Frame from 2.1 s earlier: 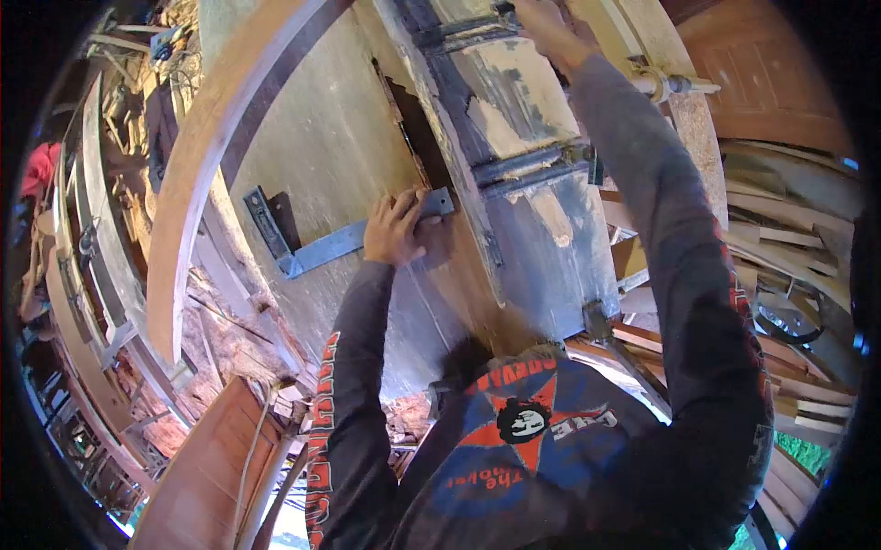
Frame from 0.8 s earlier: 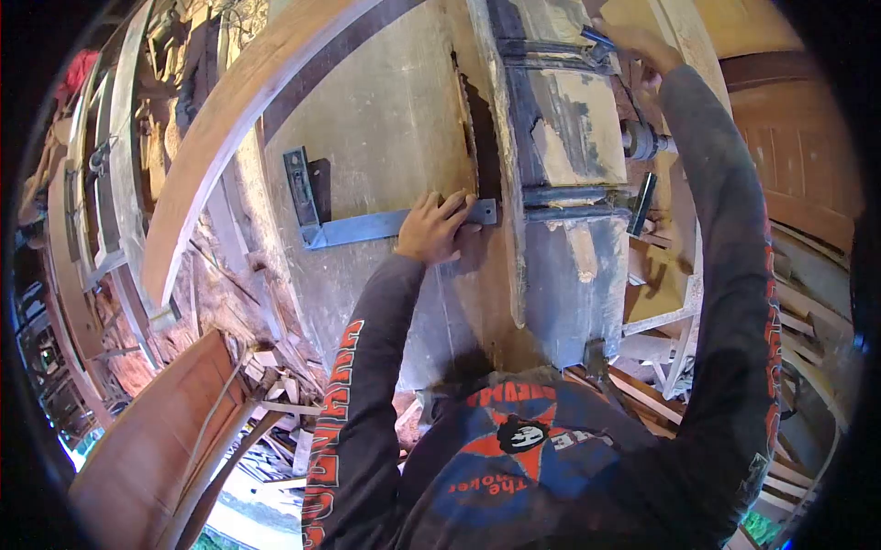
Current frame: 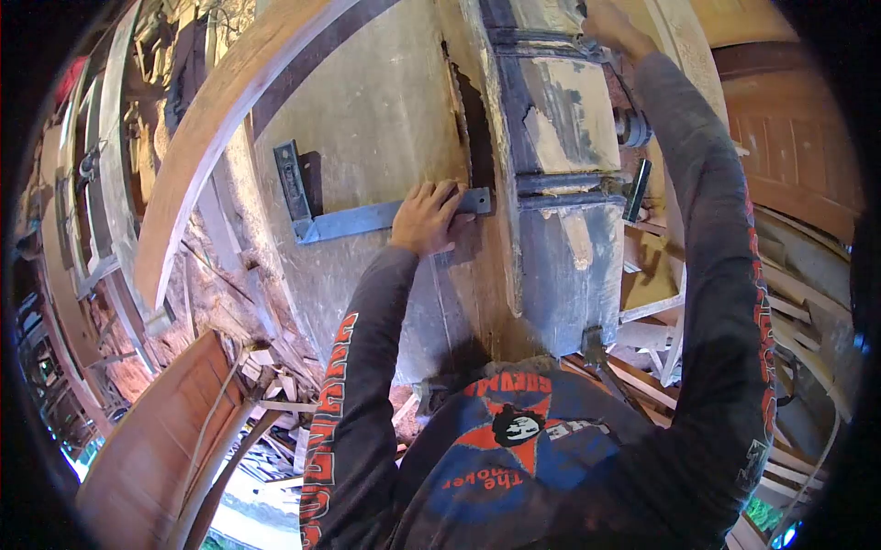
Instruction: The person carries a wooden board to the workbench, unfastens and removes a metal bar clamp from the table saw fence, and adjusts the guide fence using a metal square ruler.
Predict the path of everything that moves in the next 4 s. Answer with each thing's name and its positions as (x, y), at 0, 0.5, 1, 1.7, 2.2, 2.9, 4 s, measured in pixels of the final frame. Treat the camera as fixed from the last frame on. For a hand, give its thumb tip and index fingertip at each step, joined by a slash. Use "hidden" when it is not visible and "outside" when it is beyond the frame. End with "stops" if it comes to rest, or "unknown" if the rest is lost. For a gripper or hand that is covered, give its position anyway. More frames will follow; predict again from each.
metal try square with black handle: (354, 220) (362, 222) (366, 222) (376, 224) (374, 221) stops
dark blue clamp lever handle: (585, 16) hidden hidden hidden hidden (607, 39) (607, 39)
right hand: (578, 11)/(577, 9) (493, 266)/(530, 219) (510, 274)/(523, 226) (503, 274)/(518, 224) (505, 271)/(522, 223) (508, 276)/(524, 227) (644, 176)/(634, 181)

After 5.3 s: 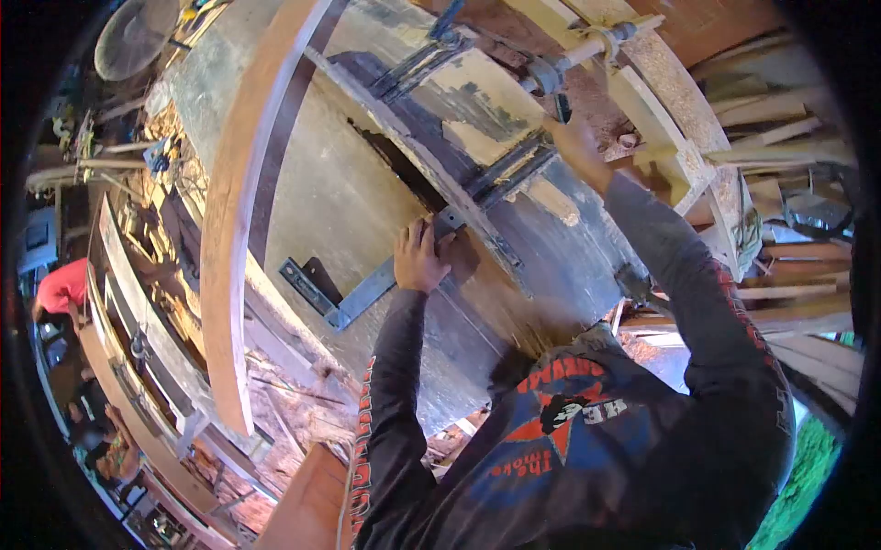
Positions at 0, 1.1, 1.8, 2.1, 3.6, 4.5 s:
metal try square with black handle: (369, 289) (366, 288) (367, 289) (366, 290) (368, 290) (286, 184)
black T-handle clamp screw: (560, 110) (538, 128) (538, 128) (538, 128) (566, 135) (555, 122)
left hand: (449, 239)/(431, 216) (447, 241)/(429, 216) (446, 239)/(428, 217) (448, 240)/(429, 217) (446, 240)/(426, 213) (340, 136)/(332, 115)
right hand: (537, 120)/(545, 117) (549, 99)/(562, 75) (492, 159)/(472, 153) (463, 145)/(444, 136) (538, 126)/(536, 117) (546, 114)/(552, 105)

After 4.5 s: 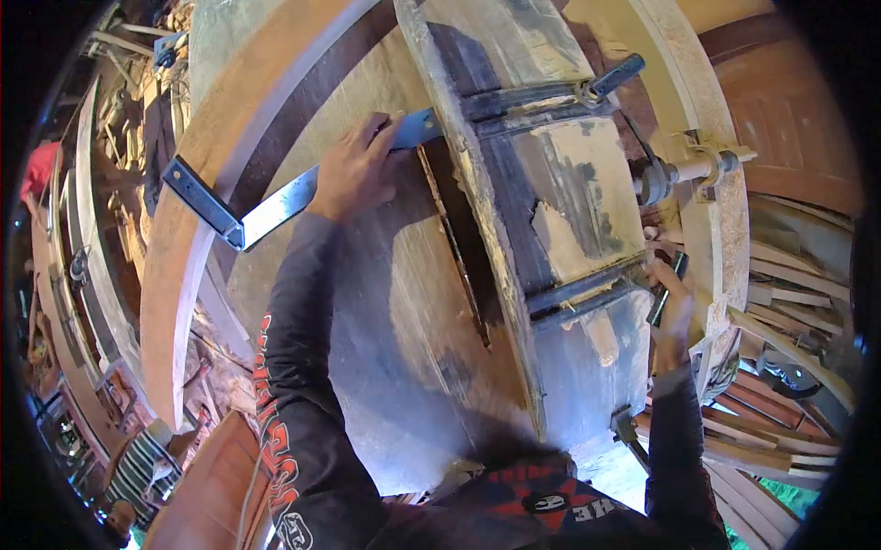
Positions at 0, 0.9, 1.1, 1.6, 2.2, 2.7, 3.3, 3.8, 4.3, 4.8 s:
left hand: (396, 155)/(398, 119) (402, 170)/(412, 131) (405, 168)/(411, 132) (404, 168)/(416, 127) (398, 171)/(413, 127) stops

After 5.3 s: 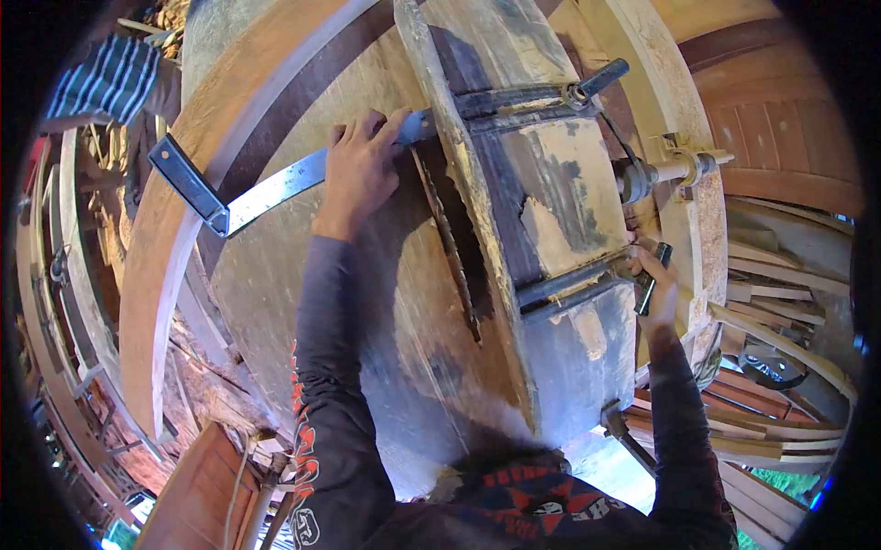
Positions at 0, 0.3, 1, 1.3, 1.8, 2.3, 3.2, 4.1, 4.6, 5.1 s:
metal try square with black handle: (282, 186) (282, 184) (302, 175) (296, 176) (295, 182) (295, 182) (289, 187) stops
wooden saw guide fence with metal rails: (479, 206) (479, 206) (479, 206) (479, 206) (479, 206) (479, 206) (479, 206) (507, 209) (507, 207) (503, 202)
circular saw blade: (449, 245) (449, 245) (449, 245) (449, 245) (440, 231) (441, 231) (447, 226) (455, 244) stops
right hand: (645, 254)/(640, 240) (646, 258)/(643, 245) (635, 255)/(664, 228) (452, 232)/(467, 194) (456, 254)/(463, 235) (457, 260)/(471, 245) (455, 262)/(467, 240) (449, 2)/(429, 4) (445, 10)/outside (388, 19)/outside

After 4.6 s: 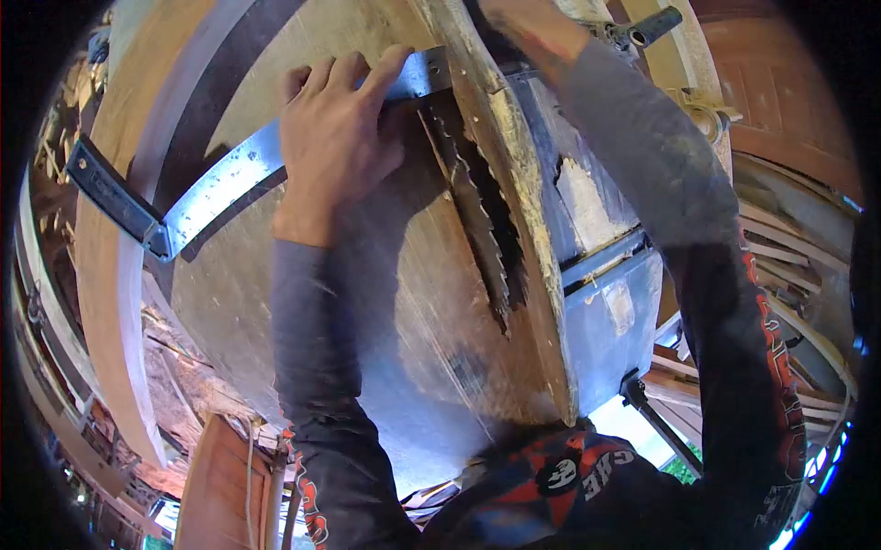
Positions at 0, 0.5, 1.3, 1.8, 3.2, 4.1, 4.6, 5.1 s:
wooden saw guide fence with metal rails: (520, 162) (520, 162) (521, 170) (519, 175) (516, 189) (502, 189) (515, 191) (515, 191)
right hand: outside outside outside outside outside (410, 7)/outside (658, 70)/(671, 75) outside/(651, 26)

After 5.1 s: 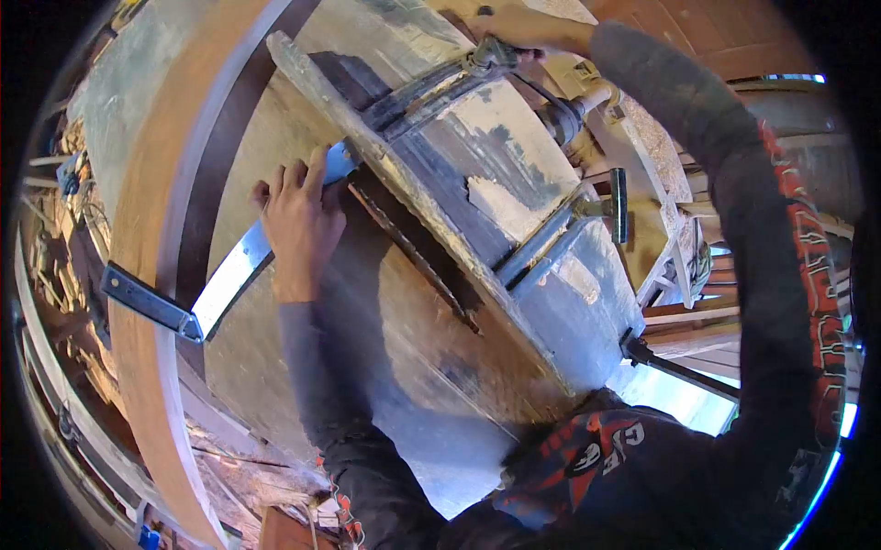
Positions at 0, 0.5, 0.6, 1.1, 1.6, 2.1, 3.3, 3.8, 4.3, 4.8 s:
metal try square with black handle: (238, 264) (241, 265) (239, 266) (237, 266) (232, 268) (234, 271) (404, 422) (395, 415) (386, 416) (387, 415)
circular saw blade: (417, 258) (417, 258) (417, 258) (417, 258) (417, 258) (417, 258) (417, 258) (417, 258) (404, 240) (424, 277)
left hand: (328, 192)/(324, 149) (327, 187)/(326, 144) (326, 189)/(324, 146) (326, 193)/(324, 151) (325, 204)/(322, 153) (323, 195)/(324, 147) (493, 378)/(483, 350) (477, 345)/(460, 326) stops
right hand: (465, 24)/(493, 40) (488, 29)/(499, 36) (496, 19)/(499, 40) (496, 19)/(513, 21) (483, 5)/(495, 8) (470, 44)/(490, 32) (583, 323)/(589, 302) (582, 322)/(584, 308) (448, 303)/(450, 260) (434, 277)/(435, 257)

